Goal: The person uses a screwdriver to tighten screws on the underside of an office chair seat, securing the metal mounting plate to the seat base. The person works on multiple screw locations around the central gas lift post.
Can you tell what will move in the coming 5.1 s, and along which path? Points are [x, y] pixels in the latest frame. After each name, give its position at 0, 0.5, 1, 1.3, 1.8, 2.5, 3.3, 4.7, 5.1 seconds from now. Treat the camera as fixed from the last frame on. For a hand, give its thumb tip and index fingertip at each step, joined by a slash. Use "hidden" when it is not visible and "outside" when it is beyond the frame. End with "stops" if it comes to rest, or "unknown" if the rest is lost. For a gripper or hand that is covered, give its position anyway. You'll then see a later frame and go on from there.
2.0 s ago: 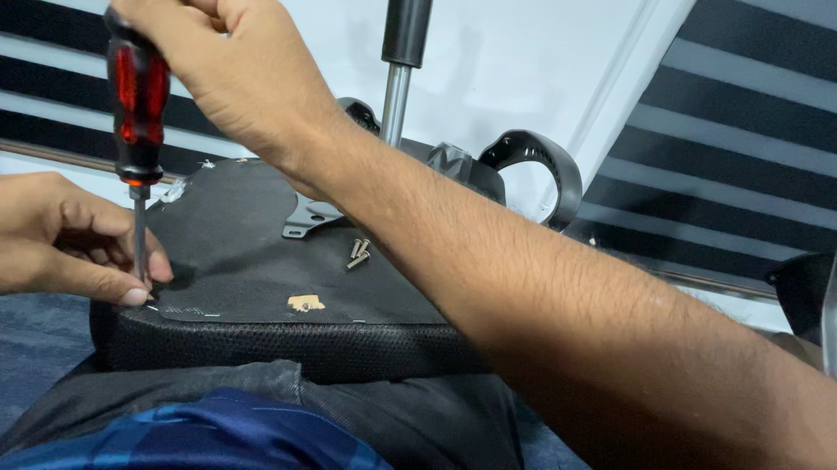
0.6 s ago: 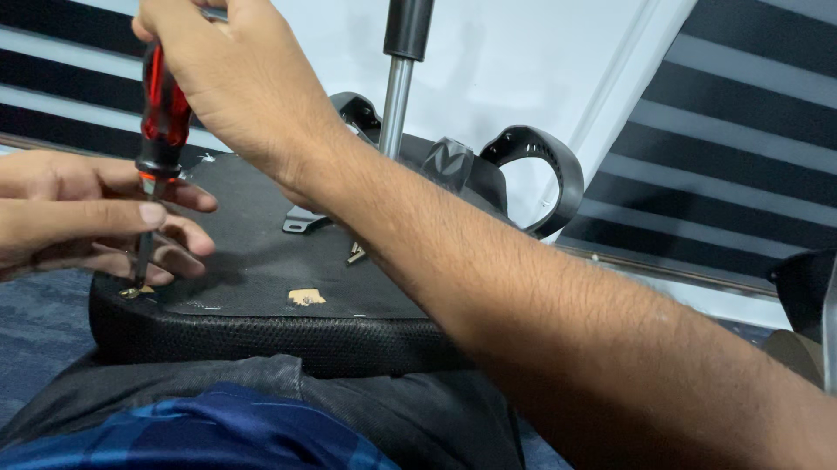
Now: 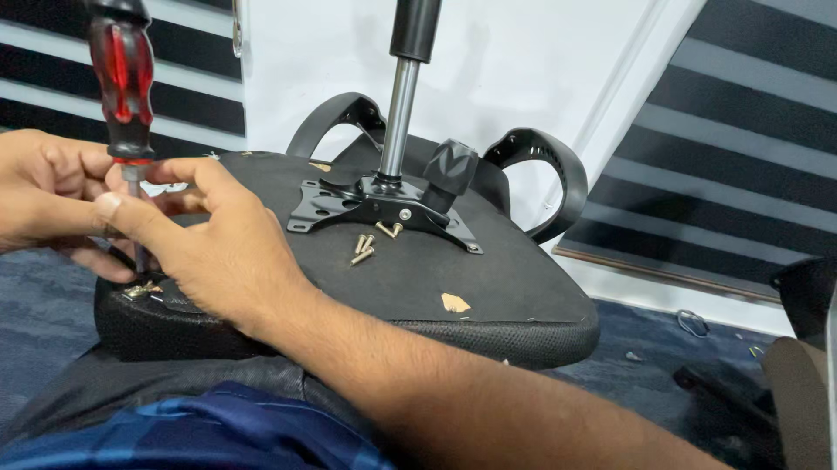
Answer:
red and black screwdriver: [128, 141] [141, 151] [128, 146] [63, 151] [120, 147] [154, 150] [133, 150] [132, 188] [165, 166]
left hand: [145, 207]/[168, 188] [143, 262]/[162, 224] [123, 280]/[140, 267] [135, 287]/[145, 265] [141, 284]/[140, 264] [135, 293]/[141, 267] [136, 295]/[145, 268] [125, 305]/[127, 292] [137, 297]/[133, 281]
right hand: [112, 209]/[157, 178] [118, 209]/[136, 206] [126, 215]/[123, 228] [97, 233]/[106, 221] [108, 222]/[129, 224] [129, 216]/[143, 237] [120, 227]/[137, 248] [76, 252]/[137, 232] [130, 229]/[159, 245]

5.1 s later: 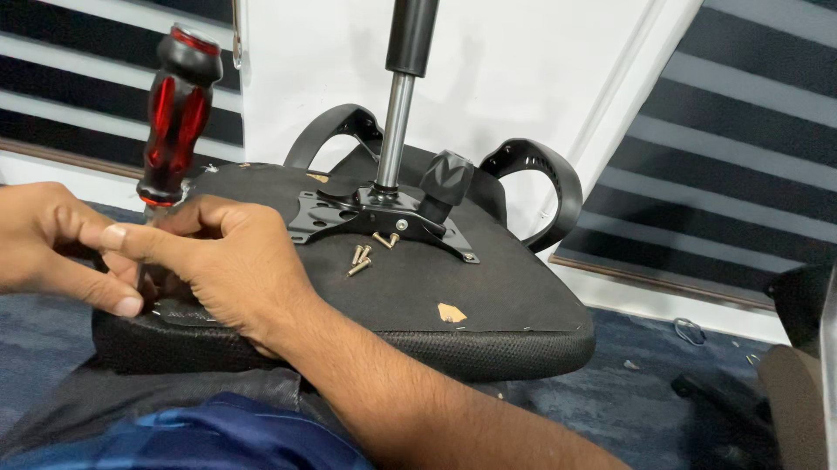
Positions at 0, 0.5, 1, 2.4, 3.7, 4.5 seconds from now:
red and black screwdriver: [163, 175] [153, 162] [133, 161] [132, 155] [113, 156] [161, 158]
left hand: [133, 305]/[129, 289] [121, 283]/[149, 267] [131, 275]/[139, 259] [126, 270]/[151, 248] [118, 275]/[149, 259] [114, 285]/[150, 261]
right hand: [127, 238]/[156, 253] [121, 224]/[133, 246] [111, 234]/[145, 223] [122, 228]/[142, 236] [117, 227]/[121, 247] [126, 217]/[129, 247]

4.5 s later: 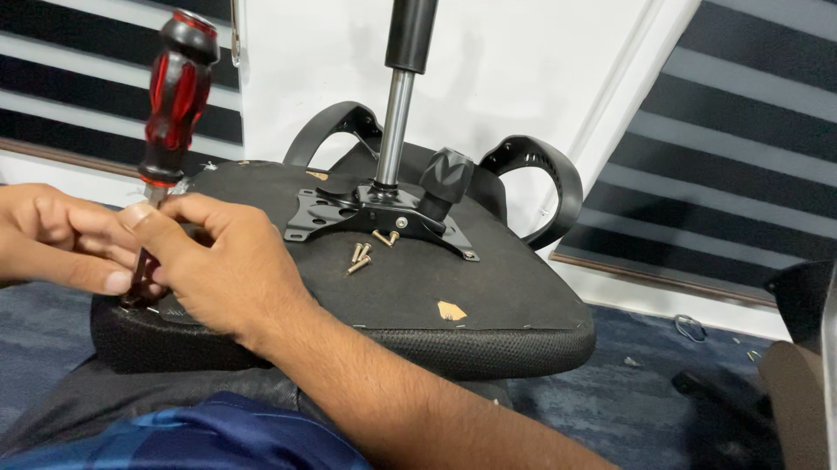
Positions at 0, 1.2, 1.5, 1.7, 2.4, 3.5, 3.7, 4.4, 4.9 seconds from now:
red and black screwdriver: [165, 157] [153, 156] [136, 151] [157, 151] [144, 151] [171, 156] [182, 157] [184, 153] [207, 165]
left hand: [119, 282]/[154, 260] [129, 288]/[157, 265] [127, 287]/[157, 254] [127, 290]/[146, 267] [129, 297]/[136, 269] [137, 288]/[153, 264] [141, 294]/[157, 266] [137, 291]/[157, 265] [143, 289]/[167, 262]
right hand: [128, 215]/[132, 245] [122, 222]/[157, 216] [126, 230]/[143, 229] [132, 222]/[149, 222] [120, 214]/[127, 247] [126, 225]/[146, 237] [128, 224]/[147, 247] [126, 224]/[148, 241] [129, 232]/[146, 256]

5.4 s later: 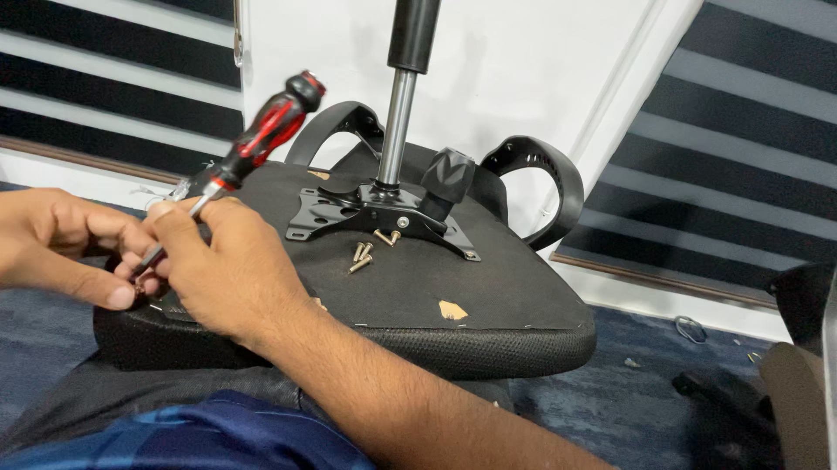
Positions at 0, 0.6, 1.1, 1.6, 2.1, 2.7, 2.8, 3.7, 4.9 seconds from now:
red and black screwdriver: [234, 170] [236, 174] [225, 174] [232, 176] [213, 180] [195, 166] [204, 170] [182, 160] [93, 139]
left hand: [125, 301]/[160, 275] [130, 310]/[148, 283] [150, 309]/[148, 281] [134, 309]/[133, 283] [129, 306]/[143, 283] [155, 301]/[158, 284] [155, 305]/[152, 287] [129, 306]/[144, 284] [116, 281]/[128, 270]
right hand: [161, 211]/[160, 238] [164, 210]/[153, 239] [159, 219]/[152, 251] [160, 220]/[153, 249] [147, 229]/[151, 261] [147, 226]/[151, 253] [147, 218]/[151, 252] [142, 230]/[153, 267] [96, 236]/[137, 230]

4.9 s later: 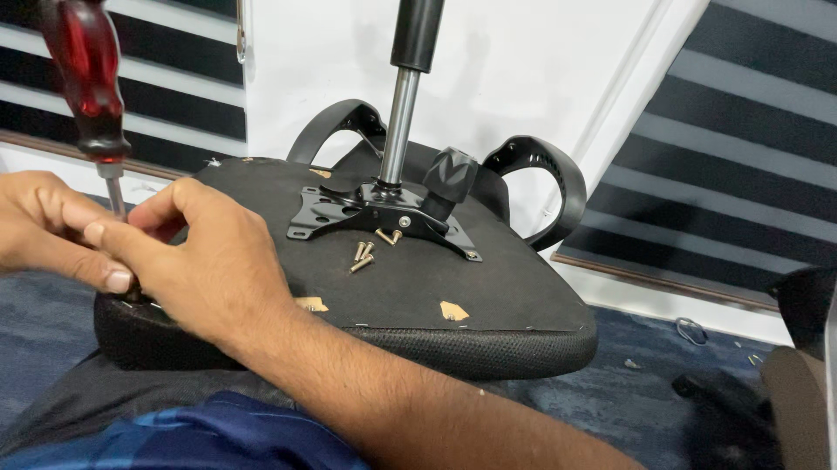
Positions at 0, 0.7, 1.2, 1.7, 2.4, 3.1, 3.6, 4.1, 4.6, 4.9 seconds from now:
red and black screwdriver: [102, 136] [132, 136] [143, 138] [121, 143] [120, 136] [124, 143] [106, 134] [80, 141] [171, 140] [192, 146]
left hand: [123, 276]/[135, 266] [130, 278]/[149, 265] [134, 278]/[146, 270] [130, 280]/[142, 267] [136, 284]/[148, 276] [138, 287]/[154, 272] [133, 289]/[147, 274] [138, 294]/[134, 275] [128, 286]/[161, 270] [136, 293]/[137, 267]
right hand: [104, 233]/[145, 227] [121, 227]/[140, 226] [129, 225]/[134, 222] [107, 230]/[121, 204] [128, 220]/[119, 217] [121, 244]/[147, 216] [106, 224]/[110, 216] [107, 228]/[130, 213] [148, 214]/[138, 209] [141, 206]/[145, 208]

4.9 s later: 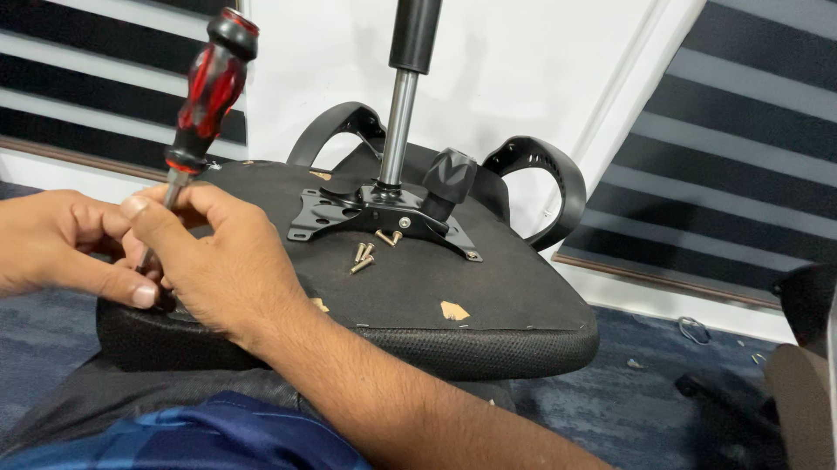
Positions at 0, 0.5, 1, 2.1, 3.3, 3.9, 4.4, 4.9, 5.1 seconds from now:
red and black screwdriver: [191, 148] [172, 152] [178, 156] [198, 157] [184, 146] [82, 139] [130, 135] [133, 138] [152, 141]
left hand: [137, 295]/[137, 269] [127, 299]/[143, 282] [136, 303]/[145, 277] [132, 269]/[160, 267] [138, 274]/[147, 256] [122, 288]/[140, 270] [120, 289]/[142, 269] [121, 291]/[148, 270] [113, 296]/[150, 277]
right hand: [139, 208]/[144, 209] [131, 206]/[118, 218] [127, 218]/[117, 232] [137, 234]/[151, 229] [148, 192]/[170, 223] [85, 204]/[131, 178] [115, 186]/[134, 212] [117, 223]/[120, 244] [123, 214]/[124, 208]

